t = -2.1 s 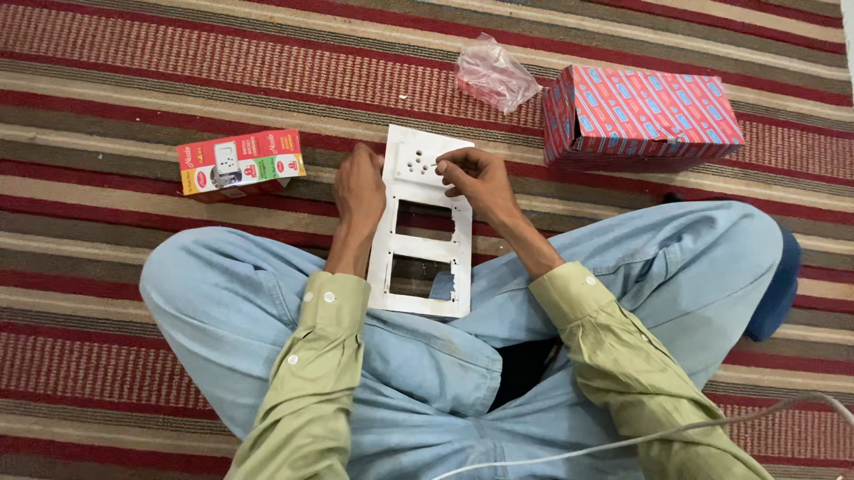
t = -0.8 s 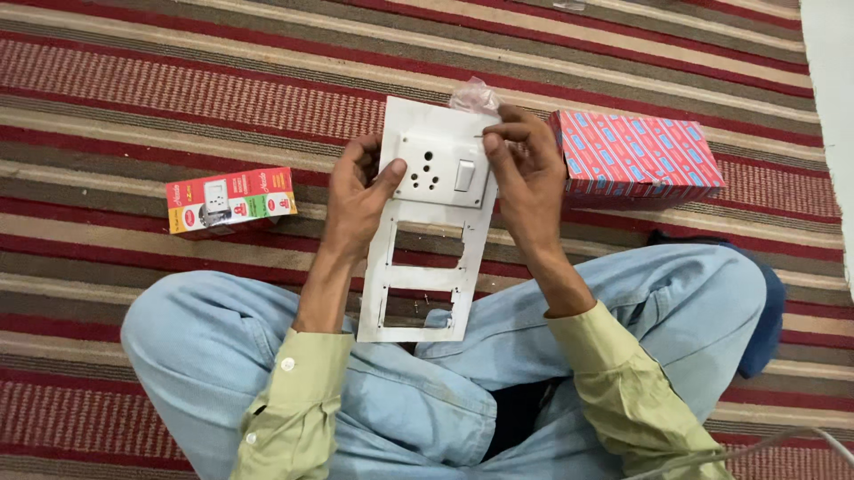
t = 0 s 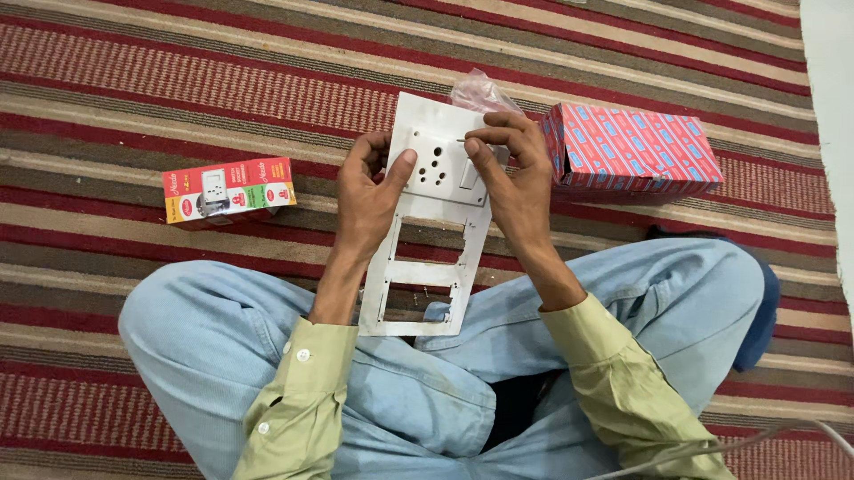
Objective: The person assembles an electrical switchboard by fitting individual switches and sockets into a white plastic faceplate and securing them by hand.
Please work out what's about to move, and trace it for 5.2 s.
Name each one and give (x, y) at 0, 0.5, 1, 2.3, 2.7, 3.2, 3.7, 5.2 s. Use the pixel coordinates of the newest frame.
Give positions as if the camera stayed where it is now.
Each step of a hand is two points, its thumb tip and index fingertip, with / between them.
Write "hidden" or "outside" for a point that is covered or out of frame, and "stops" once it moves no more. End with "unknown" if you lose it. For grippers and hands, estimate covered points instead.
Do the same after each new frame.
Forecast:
white switchboard faceplate with socket: (431, 219) (430, 220) (429, 225) (431, 228) (438, 231) (440, 222) (462, 233) (318, 266)
small metal screw: (460, 140) (456, 144) (419, 142) (427, 141) hidden hidden hidden hidden
left hand: (414, 153)/(402, 145) (411, 154)/(400, 143) (415, 155)/(404, 143) (423, 162)/(414, 147) (440, 176)/(434, 145) (500, 219)/(417, 135) (452, 164)/(413, 130) (258, 262)/(318, 236)
right hand: (467, 143)/(471, 134) (461, 149)/(467, 139) (428, 145)/(429, 135) (447, 127)/(450, 105) (453, 148)/(475, 142) (445, 132)/(475, 122) (439, 50)/(440, 57) (393, 188)/(390, 179)

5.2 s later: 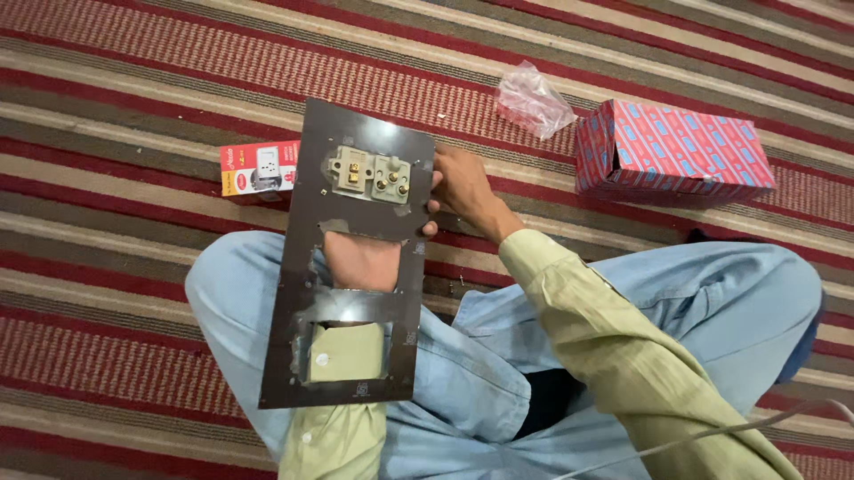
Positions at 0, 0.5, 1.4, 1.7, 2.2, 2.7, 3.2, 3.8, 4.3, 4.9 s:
white switchboard faceplate with socket: (354, 253) (345, 254) (373, 259) (396, 285) (401, 298) (412, 306) (406, 298) (405, 292) (405, 287) (404, 284)
left hand: (297, 245)/(357, 224) (303, 259)/(363, 236) (352, 186)/(424, 170) (396, 200)/(459, 209) (403, 209)/(469, 217) (410, 212)/(475, 220) (407, 211)/(468, 217) (407, 210)/(463, 216) (406, 215)/(457, 220) (407, 214)/(454, 219)
right hand: (429, 180)/(426, 171) (437, 173)/(435, 160) (468, 173)/(472, 162) (460, 204)/(463, 194) (464, 212)/(470, 202) (468, 221)/(474, 211) (467, 217)/(472, 209) (486, 227)/(479, 206) stops

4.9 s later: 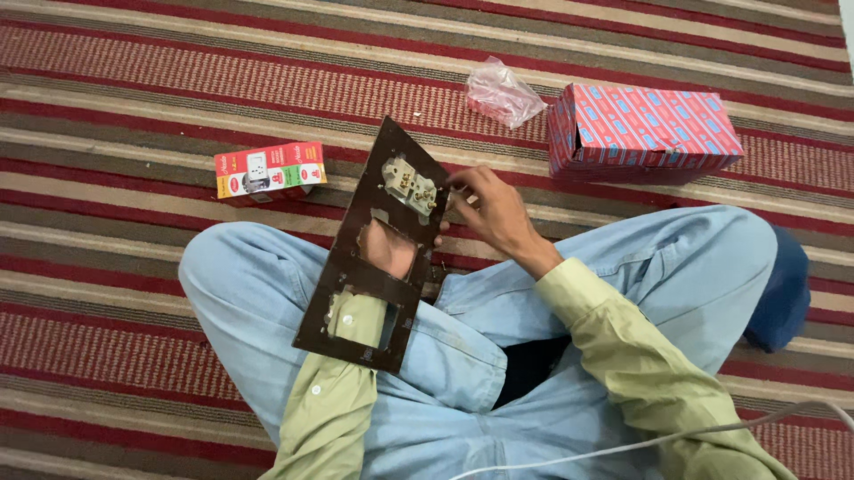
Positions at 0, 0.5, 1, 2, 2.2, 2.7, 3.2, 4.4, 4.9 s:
white switchboard faceplate with socket: (376, 248) (377, 247) (378, 247) (378, 246) (379, 245) (379, 244) (378, 245) (439, 243) (437, 242)
left hand: (374, 184)/(418, 189) (374, 187)/(416, 191) (373, 185)/(413, 189) (376, 185)/(409, 190) (379, 185)/(411, 190) (379, 184)/(408, 190) (384, 183)/(410, 190) (476, 195)/(403, 171) (440, 192)/(435, 178)
right hand: (453, 200)/(450, 182) (451, 194)/(449, 184) (461, 199)/(454, 186) (460, 209)/(447, 186) (461, 209)/(448, 181) (459, 208)/(455, 189) (455, 211)/(447, 185) (489, 216)/(510, 207) (463, 195)/(461, 178)

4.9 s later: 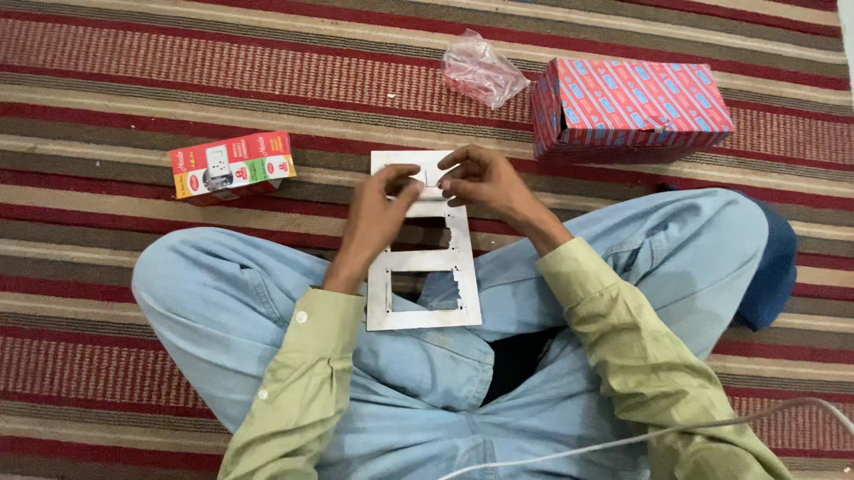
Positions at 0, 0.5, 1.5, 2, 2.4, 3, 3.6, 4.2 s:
small metal screw: (432, 187) (429, 189) (425, 186) (422, 191) (418, 187) (451, 172) (458, 189) (441, 203)
left hand: (419, 186)/(413, 170) (427, 190)/(426, 184) (426, 195)/(422, 192) (415, 189)/(418, 194) (412, 175)/(418, 201) (348, 197)/(350, 199) (390, 187)/(384, 189) (389, 185)/(388, 196)
right hand: (444, 186)/(441, 168) (433, 189)/(431, 171) (427, 188)/(428, 181) (422, 190)/(423, 171) (421, 191)/(419, 150) (456, 174)/(453, 152) (463, 191)/(462, 178) (448, 209)/(443, 201)

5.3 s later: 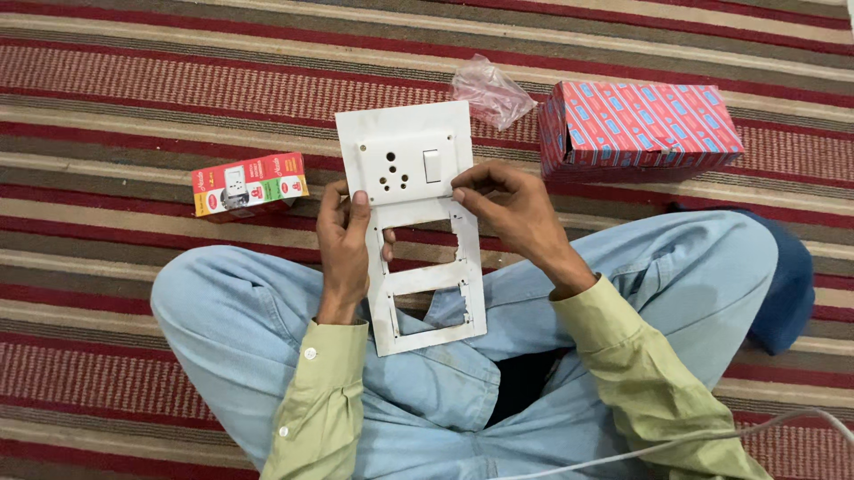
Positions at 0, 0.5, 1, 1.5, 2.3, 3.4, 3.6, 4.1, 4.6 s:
white switchboard faceplate with socket: (414, 231) (422, 229) (425, 231) (426, 232) (426, 233) (424, 235) (419, 233) (428, 203) (449, 171)
small metal screw: (363, 147) (369, 146) (378, 147) (379, 148) (380, 147) (389, 149) (376, 147) (364, 124) hidden
small metal screw: (448, 196) (472, 145) (463, 142) (468, 143) hidden hidden (459, 144) (466, 108) (488, 111)
left hand: (360, 193)/(368, 190) (369, 193)/(374, 190) (376, 192)/(380, 188) (377, 194)/(383, 191) (377, 192)/(382, 189) (386, 193)/(387, 190) (375, 192)/(378, 192) (396, 132)/(346, 84) (422, 153)/(392, 124)
right hand: (456, 192)/(456, 182) (475, 151)/(484, 136) (469, 143)/(468, 135) (463, 143)/(472, 128) (462, 144)/(469, 131) (463, 148)/(473, 144) (466, 145)/(472, 137) (470, 128)/(465, 111) (484, 115)/(501, 99)

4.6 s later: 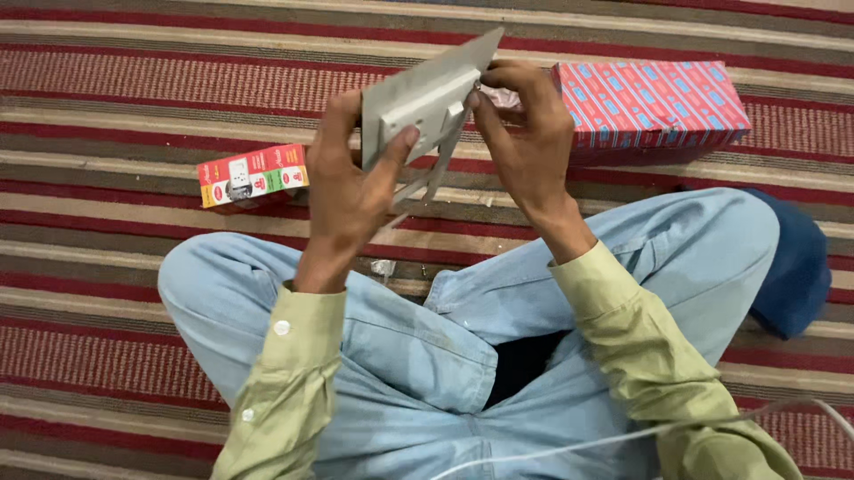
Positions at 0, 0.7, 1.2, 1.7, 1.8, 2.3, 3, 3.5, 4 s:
white switchboard faceplate with socket: (423, 140) (415, 171) (449, 179) (464, 185) (464, 186) (474, 191) (467, 192) (464, 191) (473, 198)
left hand: (411, 130)/(379, 102) (410, 198)/(382, 187) (454, 228)/(427, 231) (468, 232)/(444, 244) (467, 233)/(441, 242) (473, 247)/(464, 251) (472, 240)/(450, 249) (472, 238)/(447, 248) (469, 248)/(461, 253)
right hand: (473, 91)/(488, 74) (453, 129)/(457, 120) (489, 137)/(477, 138) (501, 141)/(492, 161) (500, 147)/(491, 154) (514, 132)/(507, 153) (506, 141)/(502, 168) (494, 146)/(489, 165) (507, 152)/(500, 154)

